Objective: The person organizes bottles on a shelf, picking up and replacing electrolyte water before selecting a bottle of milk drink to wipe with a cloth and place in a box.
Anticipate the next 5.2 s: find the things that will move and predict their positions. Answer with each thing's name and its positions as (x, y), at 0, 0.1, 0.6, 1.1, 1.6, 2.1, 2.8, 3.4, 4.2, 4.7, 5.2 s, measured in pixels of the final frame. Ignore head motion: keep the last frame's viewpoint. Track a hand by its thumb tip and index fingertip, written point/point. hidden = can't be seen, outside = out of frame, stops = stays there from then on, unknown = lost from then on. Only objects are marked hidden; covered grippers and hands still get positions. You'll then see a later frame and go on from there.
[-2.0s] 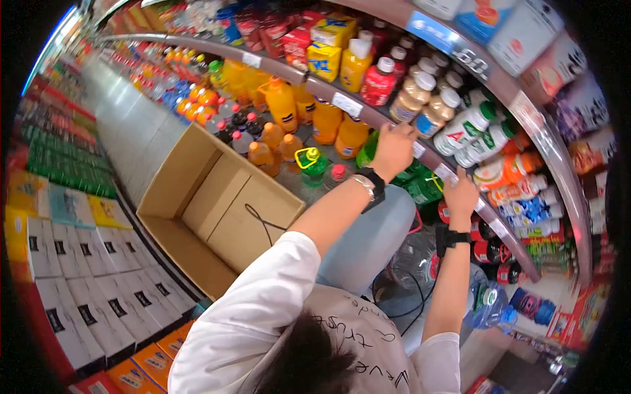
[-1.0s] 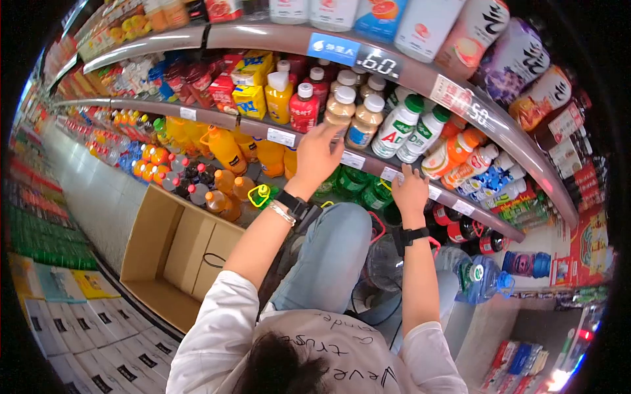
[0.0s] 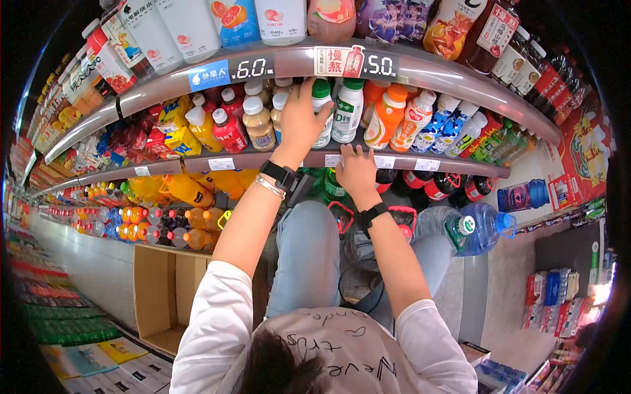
white AD milk bottle with green cap: (321, 116) (320, 115) (321, 121) (279, 158) (254, 192) (289, 174) (320, 120) (314, 114) (321, 111) (314, 110) (314, 110)
left hand: (330, 105)/(314, 77) (330, 104)/(314, 79) (325, 123)/(311, 93) (291, 177)/(267, 141) (261, 201)/(241, 172) (299, 190)/(282, 152) (330, 150)/(305, 112) (324, 130)/(311, 106) (317, 136)/(303, 104) unknown
right hand: (341, 164)/(345, 149) (340, 163)/(345, 147) (313, 148)/(334, 117) (266, 190)/(273, 152) (253, 212)/(241, 161) (275, 174)/(278, 144) (312, 109)/(333, 78) (307, 109)/(324, 87) unknown

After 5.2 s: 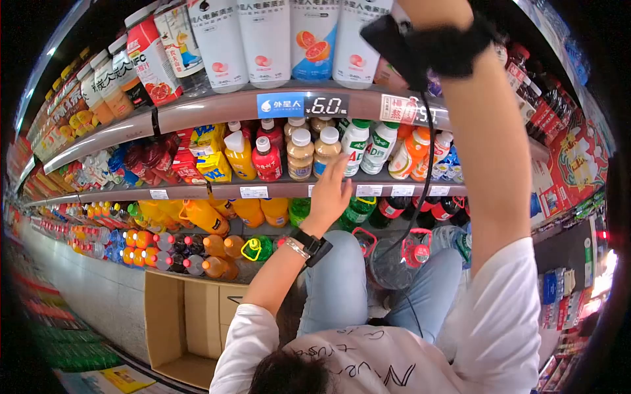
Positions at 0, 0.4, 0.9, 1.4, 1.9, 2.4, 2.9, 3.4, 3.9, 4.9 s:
white AD milk bottle with green cap: (353, 148) (353, 148) (353, 148) (360, 146) (370, 179) (370, 190) (370, 221) (373, 221) (368, 215) (361, 204)
dark gray cloth: hidden (365, 188) (396, 201) (420, 216) (410, 196) (383, 225) (387, 214) (389, 206) (387, 224) (386, 191)
left hand: (348, 181)/(344, 156) (352, 208)/(361, 191) (376, 203)/(375, 182) (377, 136)/(358, 122) (393, 164)/(376, 150) (388, 175)/(375, 165) (382, 184)/(373, 176) (393, 200)/(388, 184) (379, 193)/(382, 176) (380, 224)/(362, 190)

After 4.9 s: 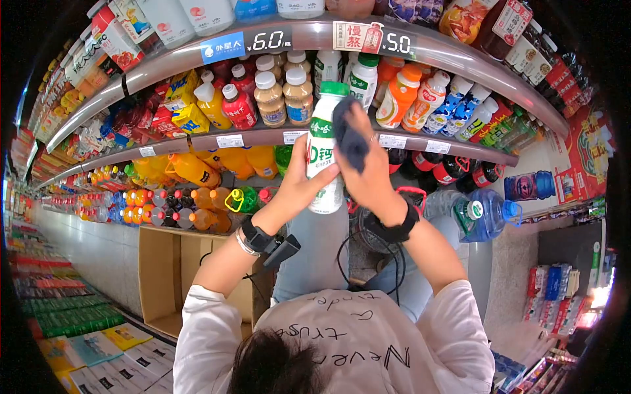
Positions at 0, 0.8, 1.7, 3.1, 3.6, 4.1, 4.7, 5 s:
white AD milk bottle with green cap: (325, 150) (339, 153) (304, 137) (205, 194) (206, 205) (195, 225) (211, 256) (235, 252)
dark gray cloth: (350, 133) (323, 157) (340, 171) (211, 184) (202, 201) (210, 220) (206, 242) (215, 214)
left hand: (337, 171)/(321, 132) (342, 180)/(306, 128) (328, 167)/(301, 130) (223, 207)/(196, 183) (221, 216)/(196, 196) (212, 233)/(187, 214) (221, 257)/(206, 247) (240, 255)/(232, 244)
right hand: (339, 155)/(344, 120) (329, 175)/(325, 147) (331, 162)/(328, 144) (205, 195)/(203, 171) (217, 217)/(193, 192) (209, 224)/(198, 203) (208, 243)/(194, 230) (219, 216)/(208, 200)

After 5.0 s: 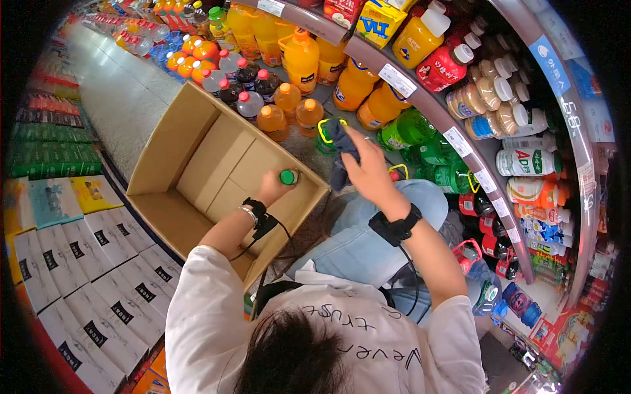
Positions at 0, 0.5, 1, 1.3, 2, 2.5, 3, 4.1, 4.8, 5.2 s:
white AD milk bottle with green cap: (289, 178) (296, 185) (306, 198) (306, 198) (306, 198) hidden hidden hidden hidden hidden
white AD milk bottle with green cap: (527, 163) (527, 163) (527, 163) (527, 163) (527, 163) (527, 163) (527, 163) (527, 163) (534, 170) (525, 184)
dark gray cloth: (341, 150) (373, 151) (429, 175) (475, 209) (438, 222) (362, 252) (369, 257) (515, 203) (513, 188) (505, 226)
left hand: (294, 186)/(291, 169) (299, 194)/(300, 178) (326, 181)/(327, 175) (436, 187)/(444, 185) (473, 139)/(475, 129) (474, 141)/(477, 134) (440, 166)/(449, 162) (519, 179)/(531, 163) (527, 176)/(534, 157) (527, 197)/(528, 169)
right hand: (346, 156)/(343, 126) (379, 156)/(381, 127) (433, 180)/(445, 151) (478, 209)/(493, 189) (428, 233)/(440, 207) (348, 261)/(356, 246) (359, 260)/(364, 250) (518, 196)/(535, 192) (516, 184)/(533, 176) (515, 213)/(529, 197)

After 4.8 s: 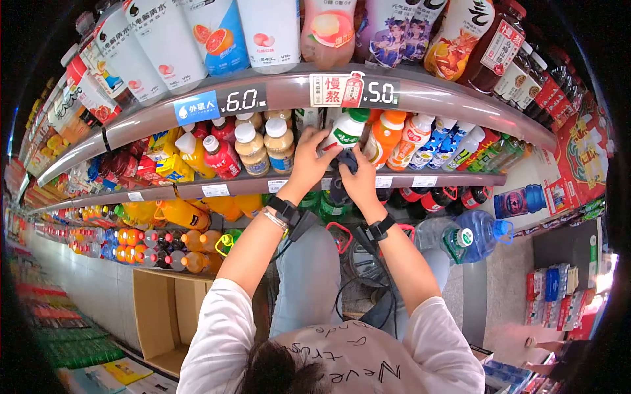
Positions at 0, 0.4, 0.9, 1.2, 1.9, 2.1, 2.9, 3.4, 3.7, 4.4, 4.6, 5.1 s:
white AD milk bottle with green cap: (344, 135) (322, 168) (302, 245) (290, 236) (295, 245) (291, 234) (299, 242) (299, 241) (298, 245) (294, 232) (309, 254) (311, 247)
dark gray cloth: (343, 169) (342, 214) (308, 218) (280, 231) (288, 228) (292, 278) (293, 242) (300, 251) (297, 255) (298, 280) (304, 237) (319, 259)
left hand: (339, 149)/(330, 128) (324, 177)/(317, 152) (298, 234)/(306, 220) (287, 237)/(294, 221) (282, 233)/(294, 218) (271, 227)/(292, 213) (285, 233)/(303, 225) (279, 229)/(299, 220) (280, 238)/(291, 221) (277, 228)/(295, 215) (294, 238)/(307, 224) (298, 233)/(309, 216)
right hand: (342, 164)/(354, 137) (339, 196)/(342, 167) (330, 183)/(333, 168) (296, 240)/(283, 222) (297, 251)/(289, 240) (300, 287)/(290, 280) (298, 247)/(290, 236) (302, 259)/(296, 247) (305, 265)/(298, 257) (307, 288)/(299, 276) (314, 246)/(312, 233) (318, 262)/(316, 249)

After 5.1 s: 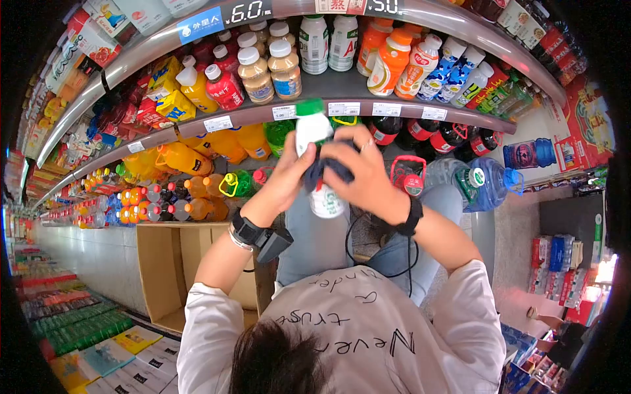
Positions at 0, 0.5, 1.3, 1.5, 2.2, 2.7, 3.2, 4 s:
white AD milk bottle with green cap: (319, 160) (313, 163) (287, 139) (271, 127) (275, 138) (297, 160) (288, 147) (293, 136)
dark gray cloth: (328, 166) (337, 185) (306, 143) (306, 173) (310, 170) (316, 139) (319, 147) (317, 150)
left hand: (305, 140)/(316, 129) (328, 173)/(312, 131) (291, 130)/(280, 108) (267, 116)/(268, 106) (282, 128)/(270, 120) (310, 172)/(294, 135) (280, 141)/(278, 117) (289, 140)/(284, 112)
right hand: (327, 172)/(325, 153) (337, 194)/(333, 176) (313, 165)/(307, 148) (317, 195)/(300, 178) (323, 186)/(306, 175) (313, 140)/(307, 120) (311, 140)/(312, 121) (305, 137)/(312, 114)

